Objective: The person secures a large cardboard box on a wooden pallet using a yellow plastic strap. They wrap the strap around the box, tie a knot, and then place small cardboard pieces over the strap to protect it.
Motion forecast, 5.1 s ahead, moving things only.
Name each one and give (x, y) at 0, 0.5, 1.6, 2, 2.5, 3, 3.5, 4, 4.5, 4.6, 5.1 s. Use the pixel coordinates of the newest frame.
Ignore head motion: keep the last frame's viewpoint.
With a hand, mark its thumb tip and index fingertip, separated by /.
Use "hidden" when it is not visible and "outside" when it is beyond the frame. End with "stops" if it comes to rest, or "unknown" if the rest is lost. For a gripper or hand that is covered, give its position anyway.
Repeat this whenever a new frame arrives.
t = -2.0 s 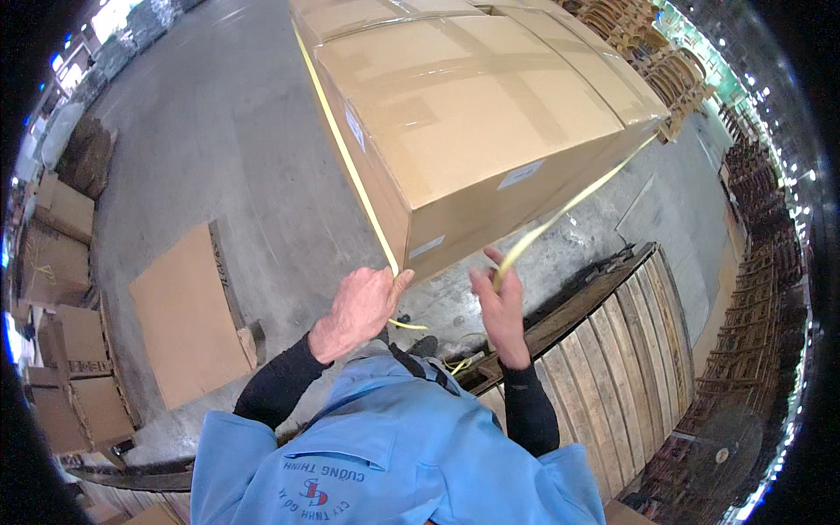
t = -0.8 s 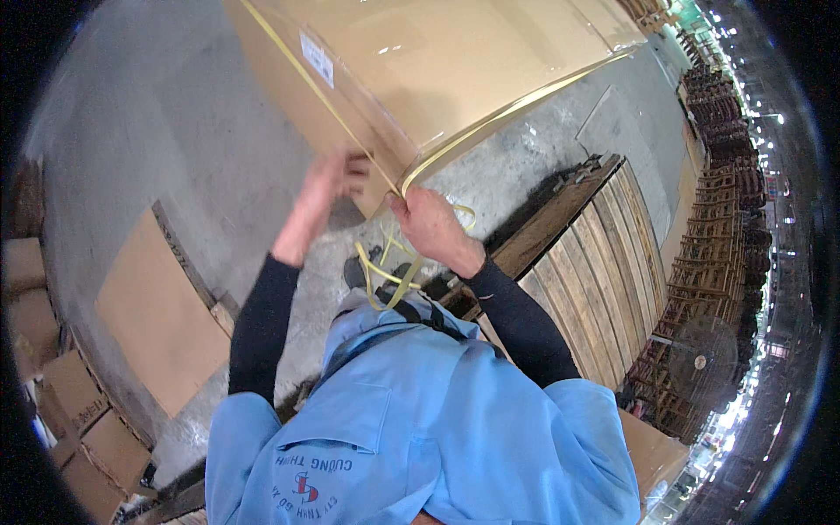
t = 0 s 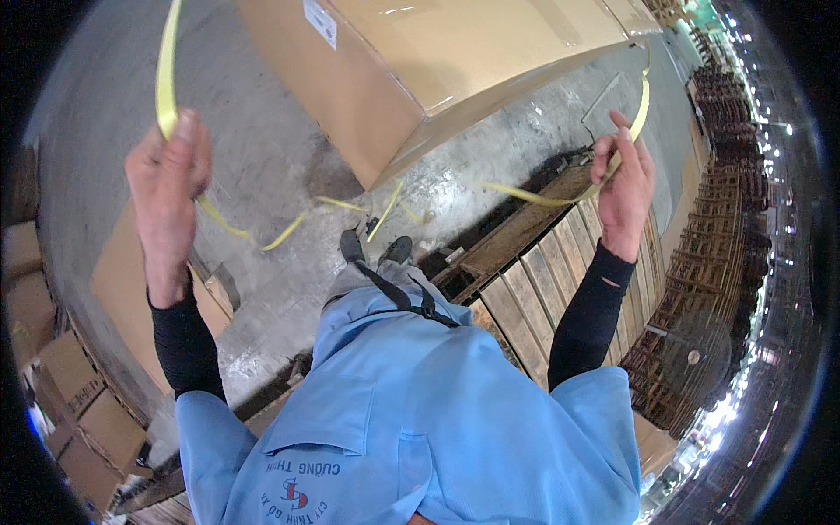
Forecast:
yellow plastic strap: (167, 112) hidden (387, 226) (390, 238) (394, 243) (390, 166) (391, 171) (393, 170) (390, 174) (390, 175) (392, 184)
right hand: (619, 124)/(603, 111) (661, 183)/(651, 154) (406, 258)/(411, 251) (386, 289)/(397, 285) (414, 195)/(437, 173) (374, 178)/(411, 183) (375, 175)/(390, 192) (377, 175)/(378, 194) (377, 179)/(381, 190) (372, 182)/(377, 188) (370, 188)/(377, 203)

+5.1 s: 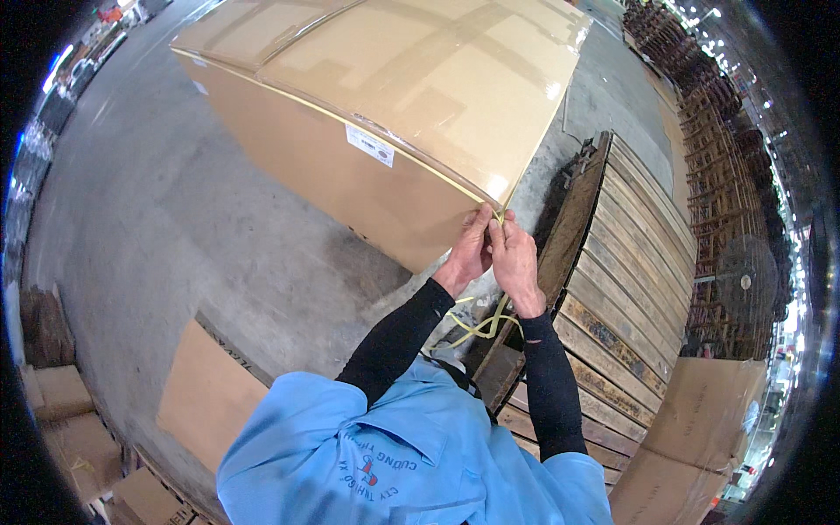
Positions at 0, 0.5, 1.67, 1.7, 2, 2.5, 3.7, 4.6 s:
yellow plastic strap: (499, 217) (490, 220) (469, 68) (467, 68) (456, 70) (450, 90) (419, 93) (446, 69)
left hand: (485, 205)/(503, 213) (474, 212)/(494, 219) (442, 69)/(444, 71) (440, 66)/(440, 70) (440, 71)/(433, 78) (452, 90)/(448, 93) (477, 91)/(478, 95) (451, 77)/(446, 80)
right hand: (492, 222)/(494, 234) (484, 228)/(485, 238) (537, 121)/(540, 126) (539, 117)/(541, 120) (562, 109)/(560, 104) (573, 99)/(569, 92) (423, 72)/(400, 67) (459, 84)/(464, 59)

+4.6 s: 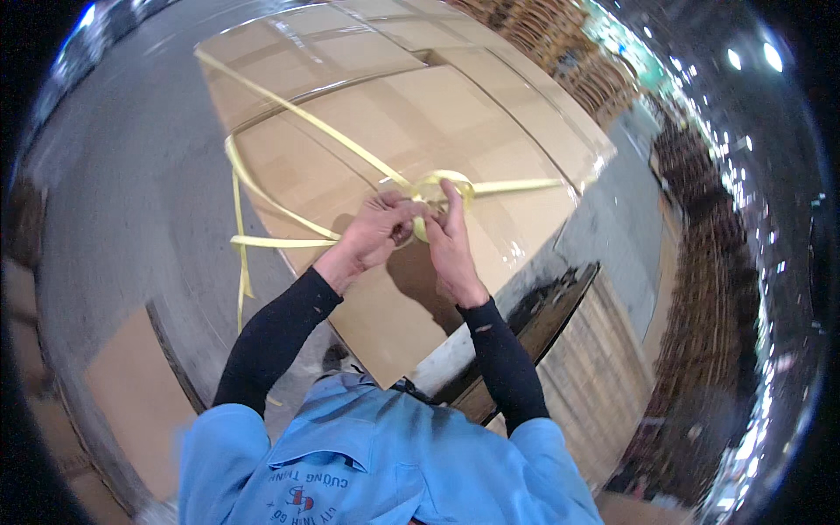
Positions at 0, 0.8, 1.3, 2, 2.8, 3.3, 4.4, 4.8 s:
yellow plastic strap: (420, 194) (410, 208) (408, 243) (393, 307) (369, 370) (368, 399) (361, 411) outside
left hand: (420, 206)/(414, 208) (387, 218)/(379, 221) (391, 239)/(377, 237) (392, 290)/(384, 283) (377, 340)/(375, 335) (365, 336)/(374, 334) (355, 339)/(349, 321) (325, 293)/(299, 250)
right hand: (427, 216)/(445, 185) (436, 233)/(436, 227) (402, 341)/(401, 344) (407, 383)/(408, 392) (340, 496)/(347, 490) outside/(346, 518) outside outside

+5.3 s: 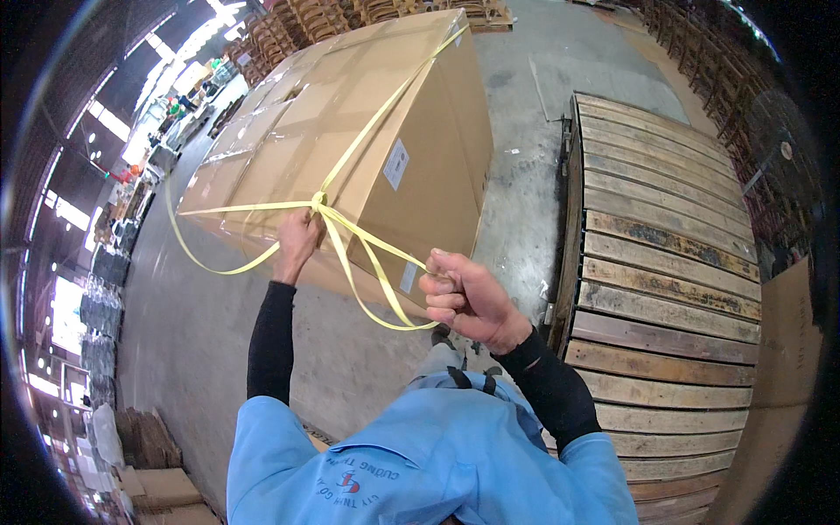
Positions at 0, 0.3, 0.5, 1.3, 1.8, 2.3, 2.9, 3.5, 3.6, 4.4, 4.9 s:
yellow plastic strap: (319, 202) (328, 222) (324, 219) (322, 226) (332, 260) (343, 292) (358, 308) (367, 315) stops
left hand: (324, 214)/(315, 217) (318, 250)/(311, 258) (319, 253)/(313, 261) (317, 274)/(294, 259) (338, 284)/(327, 255) (337, 284)/(325, 274) (351, 312)/(342, 303) (271, 319)/(255, 309) (258, 306)/(245, 298) (239, 242)/(236, 241) (239, 241)/(239, 243)
right hand: (436, 253)/(439, 271) (440, 276)/(422, 276) (445, 267)/(427, 268) (430, 301)/(409, 300) (440, 389)/(421, 365) (449, 422)/(431, 395) (451, 422)/(438, 401) (528, 345)/(532, 325) (539, 329)/(551, 310) (424, 164)/(445, 172) (424, 159)/(448, 163)

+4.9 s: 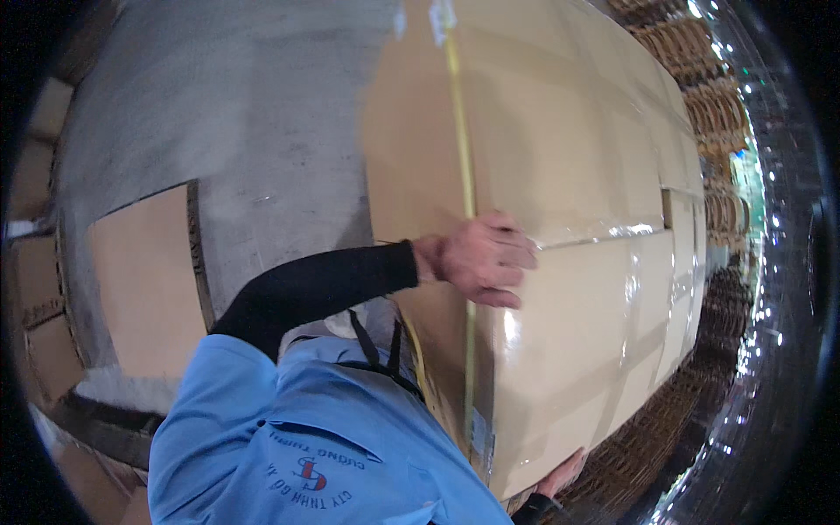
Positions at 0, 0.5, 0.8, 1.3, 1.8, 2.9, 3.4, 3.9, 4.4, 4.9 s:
left hand: (518, 306)/(506, 278) (524, 315)/(516, 286) (304, 204)/(313, 196) (131, 237)/(133, 238) (122, 170)/(123, 183) (53, 232)/(59, 241) (59, 271)/(68, 280) (59, 314)/(66, 315) (58, 360)/(65, 357) (53, 375)/(56, 372)
right hand: (583, 451)/(578, 444) (591, 309)/(612, 297) (411, 182)/(434, 157) (188, 28)/(196, 19) (118, 57)/(121, 57) unknown

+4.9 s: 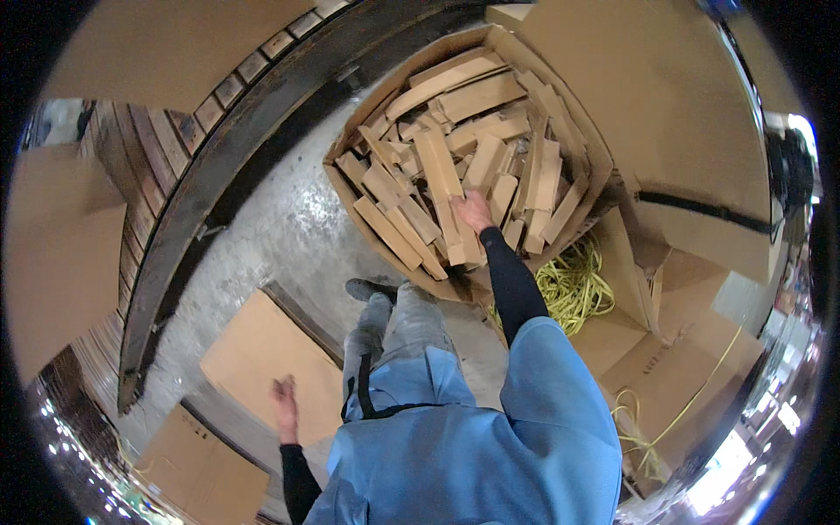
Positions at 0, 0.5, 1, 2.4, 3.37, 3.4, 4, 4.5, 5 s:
bundle of cardboard corner protectors: (444, 190) (387, 223) (318, 386) outside outside outside outside outside outside
left hand: (289, 382)/(290, 381) (294, 258)/(304, 225) (214, 372)/(254, 365) outside/(420, 524) outside/(375, 524) outside/(375, 523) outside/(324, 522) outside outside
right hand: (453, 197)/(457, 199) (404, 242)/(376, 253) (331, 362)/(322, 359) outside outside outside outside outside outside

